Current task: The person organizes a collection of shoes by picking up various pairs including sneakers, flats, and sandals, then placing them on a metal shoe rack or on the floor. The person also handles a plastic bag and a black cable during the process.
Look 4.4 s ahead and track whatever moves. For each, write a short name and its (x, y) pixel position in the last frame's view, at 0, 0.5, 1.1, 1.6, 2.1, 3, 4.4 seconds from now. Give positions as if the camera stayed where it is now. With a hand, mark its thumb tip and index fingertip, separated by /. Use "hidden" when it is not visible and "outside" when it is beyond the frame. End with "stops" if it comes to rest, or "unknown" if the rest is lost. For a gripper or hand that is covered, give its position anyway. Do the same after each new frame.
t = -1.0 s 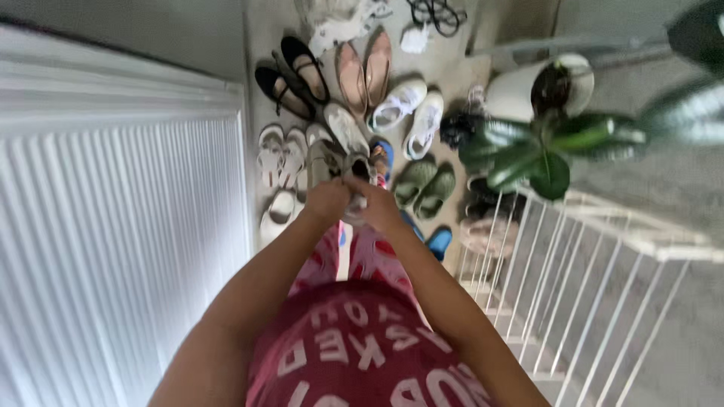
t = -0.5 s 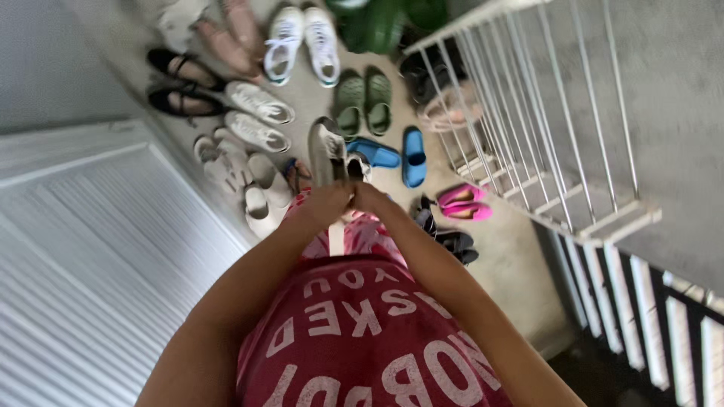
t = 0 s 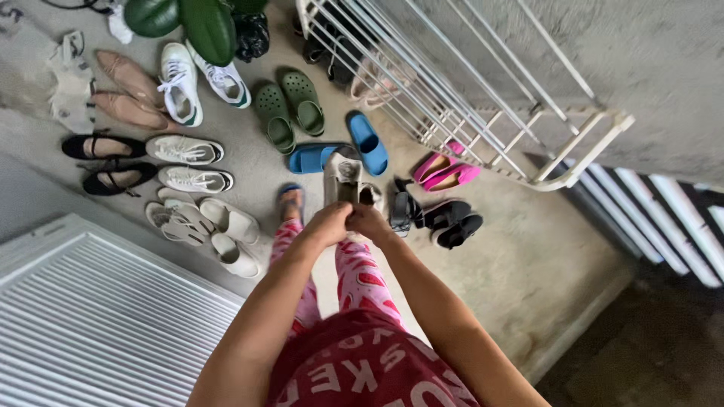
pair of beige sneakers: (352, 184) (382, 146) (409, 122) (426, 119) (419, 115) (438, 97) (409, 114)
left hand: (346, 225)/(347, 213) (355, 186)/(366, 164) (354, 161)/(363, 150) (349, 169)/(357, 159) (405, 106)/(393, 96) (416, 102)/(417, 91) (349, 219)/(350, 195)
right hand: (345, 222)/(345, 216) (376, 166)/(391, 164) (398, 129)/(408, 126) (411, 135)/(421, 130) (409, 132)/(418, 126) (415, 130)/(418, 125) (320, 191)/(302, 199)

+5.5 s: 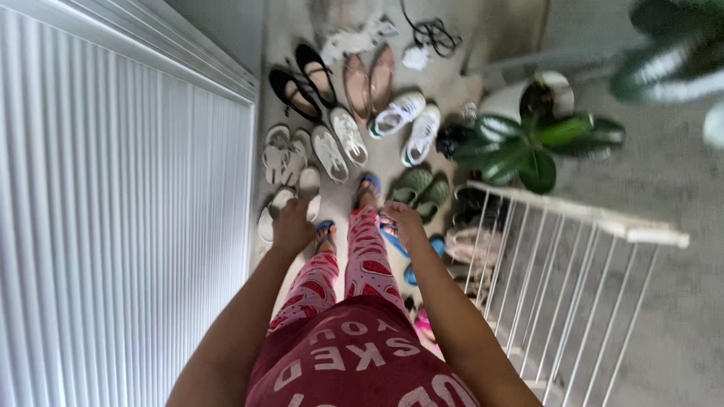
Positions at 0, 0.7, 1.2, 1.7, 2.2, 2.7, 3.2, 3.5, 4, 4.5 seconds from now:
white plastic bag with lettering: (351, 25) (351, 25) (367, 14) (371, 2) (347, 43) (386, 69) (439, 130) (474, 184) (490, 205) (477, 195)
left hand: (307, 223)/(310, 197) (368, 94)/(355, 72) (328, 89)/(318, 71) (338, 95)/(330, 83) (326, 89)/(319, 101) (346, 104)/(331, 91) (393, 158)/(384, 141) (428, 192)/(426, 186) (471, 221)/(450, 200) (481, 196)/(451, 184)
right hand: (387, 208)/(385, 207) (376, 59)/(376, 49) (375, 37)/(374, 28) (376, 8)/outside (366, 79)/(367, 72) (374, 135)/(382, 129) (433, 220)/(433, 218) (459, 246)/(449, 237) (472, 251)/(465, 248) (459, 225)/(457, 227)

